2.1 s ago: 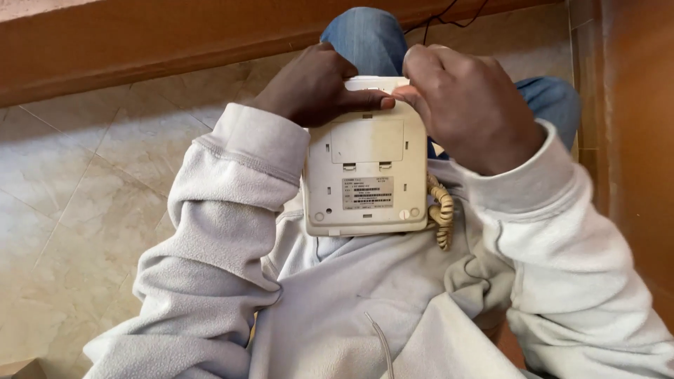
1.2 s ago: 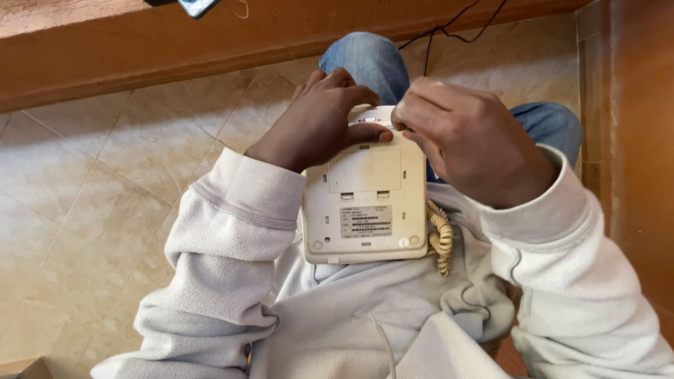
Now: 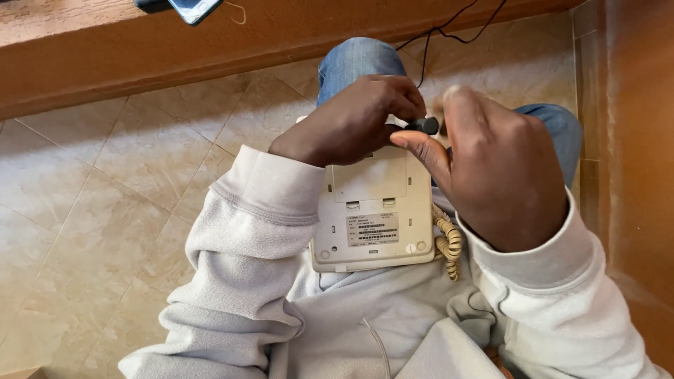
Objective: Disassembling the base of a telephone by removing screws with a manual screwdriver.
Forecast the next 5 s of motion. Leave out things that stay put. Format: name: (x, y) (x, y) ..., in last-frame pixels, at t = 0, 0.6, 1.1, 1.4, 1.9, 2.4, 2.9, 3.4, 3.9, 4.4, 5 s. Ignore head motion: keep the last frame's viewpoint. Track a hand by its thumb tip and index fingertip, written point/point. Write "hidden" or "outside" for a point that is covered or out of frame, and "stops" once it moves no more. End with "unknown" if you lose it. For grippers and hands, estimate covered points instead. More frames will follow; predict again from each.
left hand: (413, 136)/(422, 132) (417, 141)/(425, 128) (430, 145)/(413, 129) (417, 141)/(416, 131) (418, 140)/(412, 127) (405, 145)/(410, 125) (410, 139)/(412, 127) (416, 141)/(413, 126) (420, 137)/(415, 127) (426, 135)/(419, 120) (415, 138)/(412, 124)
right hand: (396, 153)/(435, 116) (395, 144)/(436, 110) (403, 129)/(428, 113) (416, 139)/(408, 113) (422, 135)/(405, 132) (434, 127)/(414, 124) (414, 132)/(420, 116) (437, 131)/(417, 114) (435, 134)/(418, 108) (423, 132)/(427, 99) (422, 126)/(419, 95)

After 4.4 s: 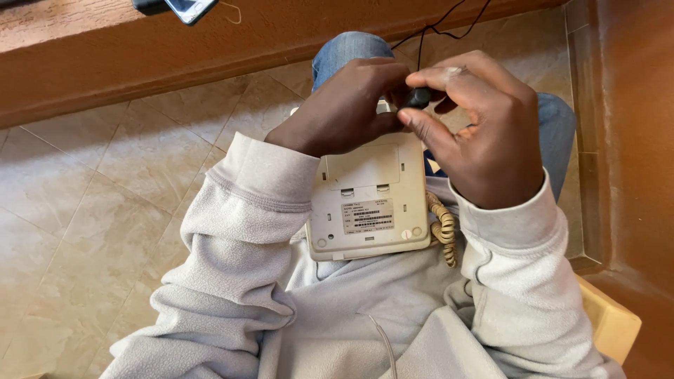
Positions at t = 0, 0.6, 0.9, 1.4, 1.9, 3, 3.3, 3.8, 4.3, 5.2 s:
cream corded telephone: (365, 180) (365, 181) (365, 179) (363, 180) (361, 177) (359, 180) (366, 175) (352, 177) (343, 179) (351, 172)
black-handled screwdriver: (416, 99) (419, 100) (412, 98) (452, 85) (378, 116) (281, 101) (279, 100) (275, 99) (276, 100) (264, 101)
left hand: (414, 120)/(406, 105) (404, 123)/(401, 109) (407, 124)/(398, 103) (387, 122)/(405, 111) (308, 94)/(308, 111) (286, 127)/(291, 125) (298, 132)/(292, 125) (286, 134)/(290, 110) (284, 121)/(308, 85) (301, 113)/(268, 99)
right hand: (408, 112)/(410, 79) (407, 107)/(402, 75) (394, 109)/(400, 74) (427, 93)/(454, 55) (368, 119)/(391, 94) (258, 111)/(277, 85) (257, 116)/(265, 102) (246, 118)/(251, 88) (293, 101)/(297, 82) (342, 143)/(342, 114)

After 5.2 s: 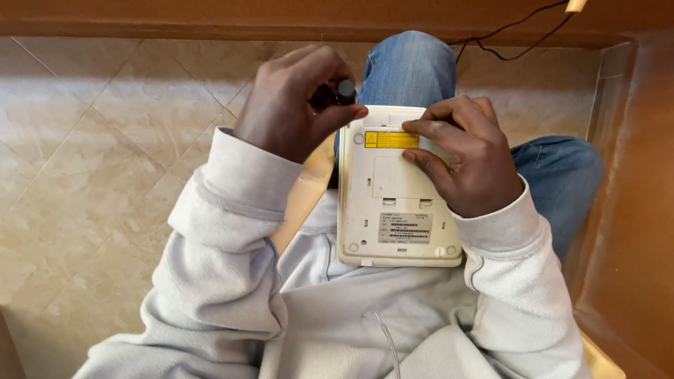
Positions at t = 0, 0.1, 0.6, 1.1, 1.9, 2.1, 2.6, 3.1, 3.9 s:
black-handled screwdriver: (337, 94) (353, 107) (365, 114) stops
left hand: (370, 115)/(343, 94) (371, 121)/(353, 104) (375, 126)/(370, 108) stops
right hand: (403, 155)/(408, 125) (407, 146)/(409, 132) (414, 144)/(425, 134) (417, 144)/(425, 143) (417, 145)/(428, 130) (418, 145)/(426, 131) (420, 144)/(423, 137) (409, 139)/(426, 122) (390, 140)/(415, 132)

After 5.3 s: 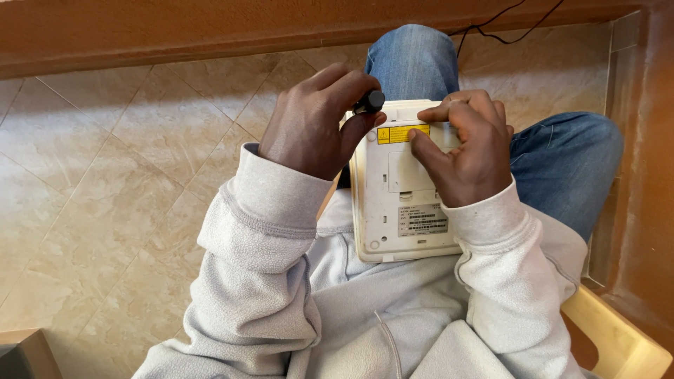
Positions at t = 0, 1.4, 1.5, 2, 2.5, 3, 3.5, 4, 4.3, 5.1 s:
black-handled screwdriver: (369, 102) (368, 101) (366, 102) (368, 102) (367, 83) (341, 125) (376, 94) (356, 109) (359, 110) (366, 112)
left hand: (380, 115)/(374, 97) (378, 112)/(374, 94) (379, 113)/(374, 94) (377, 112)/(372, 93) (353, 105)/(353, 81) (362, 130)/(358, 117) (363, 118)/(353, 116) (363, 123)/(361, 116) (363, 124)/(362, 118) (369, 117)/(370, 112)
right hand: (411, 134)/(424, 119) (398, 131)/(424, 122) (400, 128)/(424, 121) (398, 127)/(424, 121) (352, 97)/(359, 79) (350, 114)/(343, 104) (366, 91)/(397, 96) (353, 103)/(392, 105) (395, 116)/(364, 118) (382, 123)/(373, 109)

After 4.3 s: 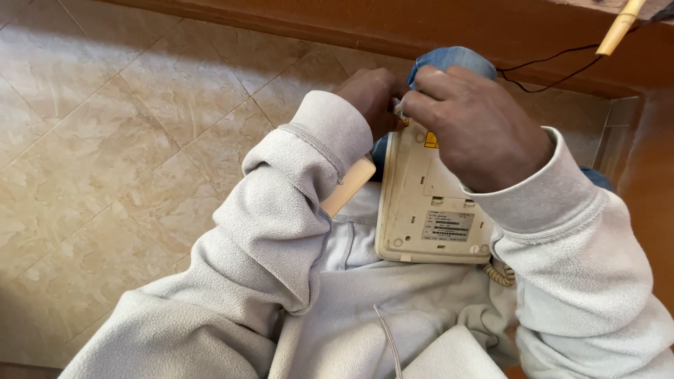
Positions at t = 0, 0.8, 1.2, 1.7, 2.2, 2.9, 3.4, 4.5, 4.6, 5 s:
left hand: (398, 125)/(399, 119) (405, 120)/(407, 115) (399, 119)/(395, 115) (409, 114)/(409, 119) (402, 113)/(401, 120) (403, 112)/(399, 117) (406, 110)/(394, 115) (398, 116)/(392, 118) (398, 113)/(390, 116) (403, 110)/(398, 113)
right hand: (442, 120)/(413, 115) (429, 123)/(424, 109) (449, 119)/(418, 106) (417, 105)/(430, 95) (389, 95)/(438, 89) (438, 108)/(420, 108) (420, 103)/(423, 101) (411, 95)/(418, 90) (420, 89)/(425, 83) (420, 93)/(429, 77)

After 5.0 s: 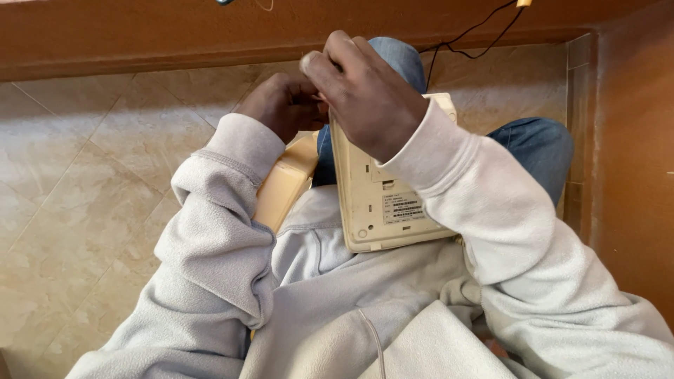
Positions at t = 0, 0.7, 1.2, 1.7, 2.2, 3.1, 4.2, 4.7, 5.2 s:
black-handled screwdriver: hidden (339, 79) (348, 81) (357, 75) (352, 78) (405, 89) (401, 254) (401, 245) (376, 243)
left hand: (330, 111)/(324, 115) (345, 101)/(327, 90) (348, 107)/(340, 94) (354, 104)/(352, 75) (356, 98)/(359, 63) (325, 114)/(339, 101) (362, 136)/(353, 96) (364, 135)/(354, 92) (363, 132)/(350, 99)
right hand: (326, 94)/(321, 78) (318, 89)/(328, 67) (319, 90)/(320, 74) (331, 84)/(336, 61) (336, 84)/(344, 69) (398, 82)/(419, 70) (378, 243)/(418, 249) (375, 233)/(404, 237) (364, 234)/(394, 246)

